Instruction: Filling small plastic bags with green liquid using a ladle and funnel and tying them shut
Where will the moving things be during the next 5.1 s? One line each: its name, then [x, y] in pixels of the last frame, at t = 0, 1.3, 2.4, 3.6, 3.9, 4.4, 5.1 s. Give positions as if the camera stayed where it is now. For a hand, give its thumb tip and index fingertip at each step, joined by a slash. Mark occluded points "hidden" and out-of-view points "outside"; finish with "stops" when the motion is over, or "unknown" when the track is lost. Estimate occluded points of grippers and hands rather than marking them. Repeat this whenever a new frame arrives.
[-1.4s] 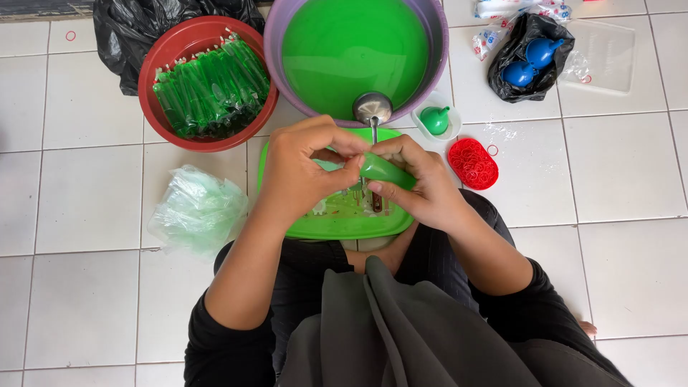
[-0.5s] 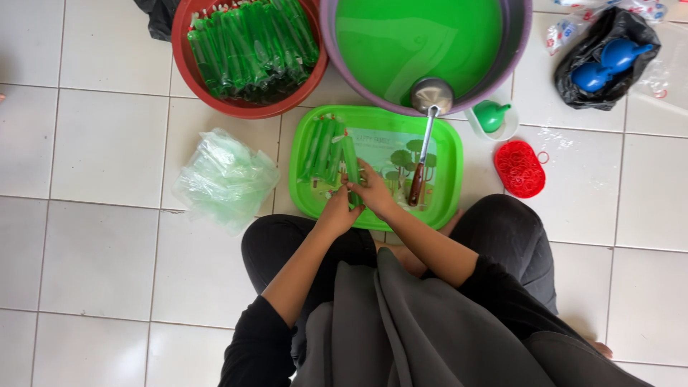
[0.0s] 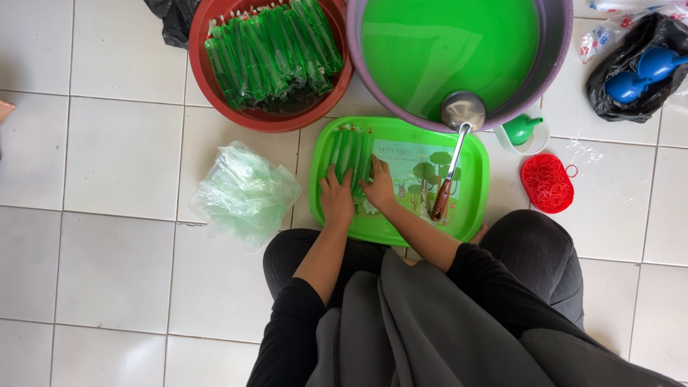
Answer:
small clear plastic bag: hidden hidden [464, 185] [461, 237] [471, 235] [469, 220] [468, 221]
green funnel: [520, 129] [520, 129] [512, 121] [468, 196] [486, 196] [523, 192] [510, 190]
left hand: [342, 195]/[348, 171] [263, 203]/[255, 199] [467, 187]/[466, 183] [464, 235]/[469, 219] [469, 233]/[459, 230] stops
right hand: [360, 179]/[373, 154] [318, 210]/[305, 204] [519, 119]/[522, 106] [467, 222]/[503, 170] [485, 218]/[512, 197] [536, 221]/[550, 202] [525, 215]/[533, 198]

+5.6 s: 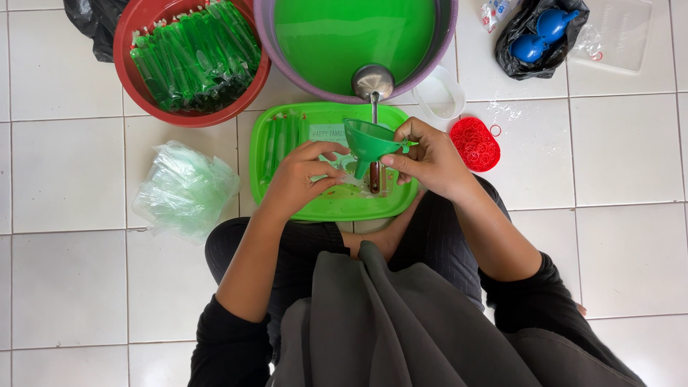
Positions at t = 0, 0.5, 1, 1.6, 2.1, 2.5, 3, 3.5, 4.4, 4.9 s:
small clear plastic bag: [348, 178] [342, 181] [336, 169] hidden hidden hidden hidden hidden hidden hidden
green funnel: [370, 143] [366, 135] [340, 139] [315, 135] [310, 158] [315, 156] [316, 151] [320, 151] [320, 137] [324, 136]
metal ladle with wooden handle: [374, 116] [374, 116] [374, 116] [388, 104] [387, 86] [354, 57] [345, 7] [416, 16] [352, 68] [366, 7]
left hand: [347, 179]/[341, 179] [345, 169]/[353, 173] [334, 156]/[333, 143] [325, 156]/[322, 156] [312, 162]/[309, 159] [313, 165]/[308, 166] [317, 162]/[309, 162] [318, 160]/[315, 157] [325, 147]/[317, 135] [327, 146]/[321, 135]
right hand: [389, 161]/[397, 147] [382, 165]/[394, 144] [378, 156]/[393, 125] [395, 153]/[404, 137] [406, 116]/[398, 100] [376, 87]/[362, 73] [364, 38]/[356, 22] [429, 51]/[426, 38] [364, 74]/[363, 79] [380, 38]/[379, 33]

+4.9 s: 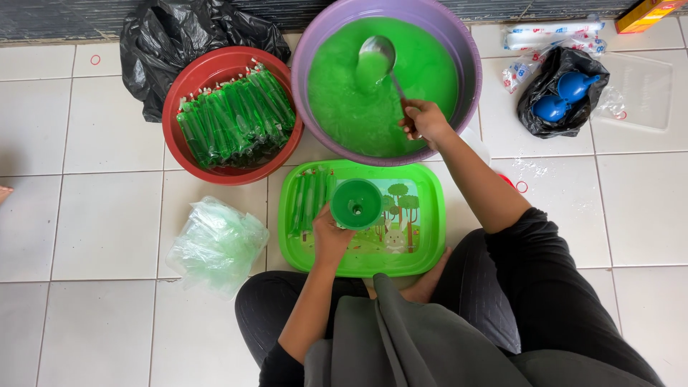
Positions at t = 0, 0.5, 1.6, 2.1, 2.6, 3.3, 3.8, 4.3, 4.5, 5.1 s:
green funnel: [356, 204] [362, 203] [372, 184] [362, 179] [354, 157] [380, 136] [378, 134] [379, 132] [377, 134] [356, 137]
metal ladle with wooden handle: [396, 85] [432, 82] [404, 96] [426, 97] [424, 130] [449, 122] [440, 140] [443, 142] [442, 143] [428, 144]
left hand: [359, 214]/[353, 203] [362, 212]/[360, 206] [375, 199]/[371, 192] [363, 190]/[362, 187] [350, 175]/[351, 170] [378, 158]/[371, 153] [379, 150]/[370, 146] [380, 147]/[370, 145] [376, 147]/[369, 145] [362, 152]/[359, 142]
right hand: [407, 108]/[406, 102] [454, 111]/[453, 105] [424, 129]/[422, 116] [448, 136]/[448, 116] [449, 140]/[444, 138] [497, 135]/[480, 132] [490, 168]/[470, 154] [499, 189]/[484, 163] [495, 196]/[484, 169] [467, 212]/[466, 178]

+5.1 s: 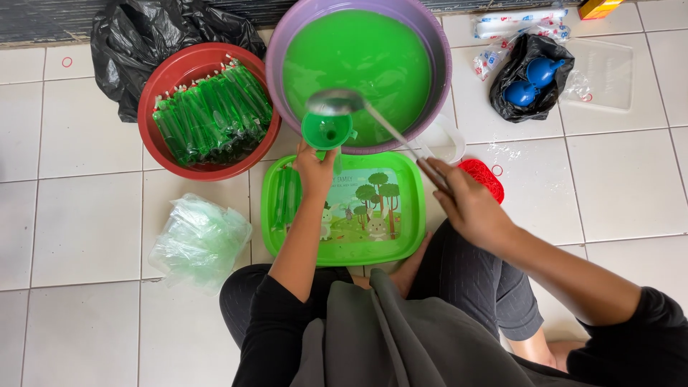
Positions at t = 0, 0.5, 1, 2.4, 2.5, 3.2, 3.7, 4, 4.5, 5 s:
green funnel: [327, 128] [319, 123] [326, 129] [326, 129] [325, 127] [313, 114] [316, 117] [326, 124] [340, 134] [347, 131]
metal ladle with wooden handle: [389, 128] [406, 130] [413, 126] [411, 144] [411, 145] [376, 172] [395, 158] [398, 149] [410, 126] [401, 142]
left hand: [334, 143]/[330, 132] [330, 144]/[329, 140] [333, 150]/[331, 146] [337, 150]/[334, 146] [336, 148]/[333, 143] [337, 144]/[338, 131] [328, 145]/[327, 132] [332, 146]/[330, 135] [338, 156]/[335, 152] [344, 148]/[341, 145]
right hand: [430, 192]/[427, 160] [432, 163]/[429, 147] [445, 154]/[437, 144] [430, 182]/[430, 166] [428, 185]/[430, 168] [382, 240]/[372, 210] [389, 218]/[386, 195] [408, 186]/[411, 169] [460, 155]/[449, 133] [452, 213]/[438, 182]

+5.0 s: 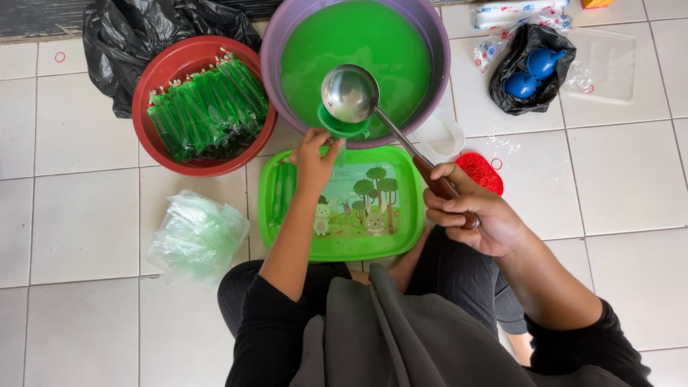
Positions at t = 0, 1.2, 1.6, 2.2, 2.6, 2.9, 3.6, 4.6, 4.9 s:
small clear plastic bag: [341, 157] [323, 153] [329, 158] [359, 144] [349, 154] [351, 151] [400, 181] [442, 193] [438, 192]
green funnel: [343, 124] [305, 110] [311, 118] [357, 91] [363, 84] [434, 76] [434, 136] stops
metal ladle with wooden handle: [398, 134] [381, 161] [381, 167] [382, 161] stops
left hand: [340, 141]/[337, 138] [318, 135]/[319, 124] [321, 143]/[326, 136] [359, 129]/[360, 121] [354, 134]/[355, 139] [354, 139]/[353, 144] [392, 184]/[393, 180] [436, 193]/[435, 191] [429, 198]/[428, 197]
right hand: [449, 206]/[434, 174] [385, 231]/[380, 217] [375, 230]/[374, 213] [351, 121]/[358, 108] [373, 93]/[379, 84] [442, 87]/[445, 85] [454, 136]/[459, 130] [487, 171]/[489, 171] [497, 162]/[500, 163]

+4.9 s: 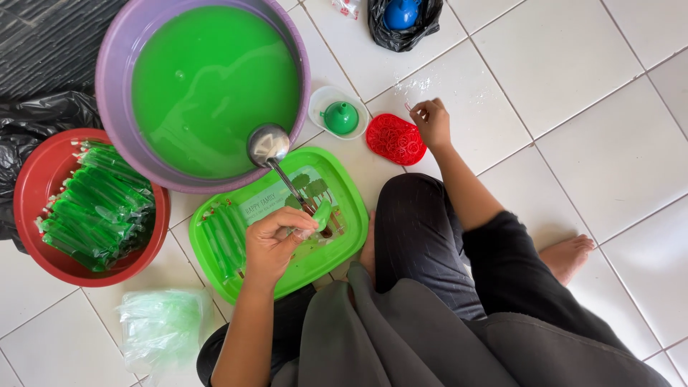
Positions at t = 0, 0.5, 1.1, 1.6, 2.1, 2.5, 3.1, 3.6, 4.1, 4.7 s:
small clear plastic bag: [320, 217] [300, 275] [277, 318] [257, 351] [235, 348] outside [349, 350] outside [233, 258] [298, 311]
red rubber band: [409, 108] [343, 200] [256, 331] [244, 341] [235, 366] outside outside hidden hidden hidden
left hand: [314, 228]/[312, 228] [291, 269]/[291, 267] [267, 314]/[264, 307] [247, 333]/[243, 329] [200, 332]/[205, 330] outside [243, 352]/[250, 334] [243, 320]/[243, 312] [259, 300]/[259, 290] [279, 335]/[287, 333]
right hand: [411, 112]/[414, 111] [341, 193]/[342, 189] [268, 300]/[268, 297] [255, 275]/[256, 277] [295, 258]/[280, 263] outside/[334, 386] [290, 351]/[302, 343] [310, 253]/[330, 264] [309, 310]/[334, 294] [304, 295]/[289, 292]

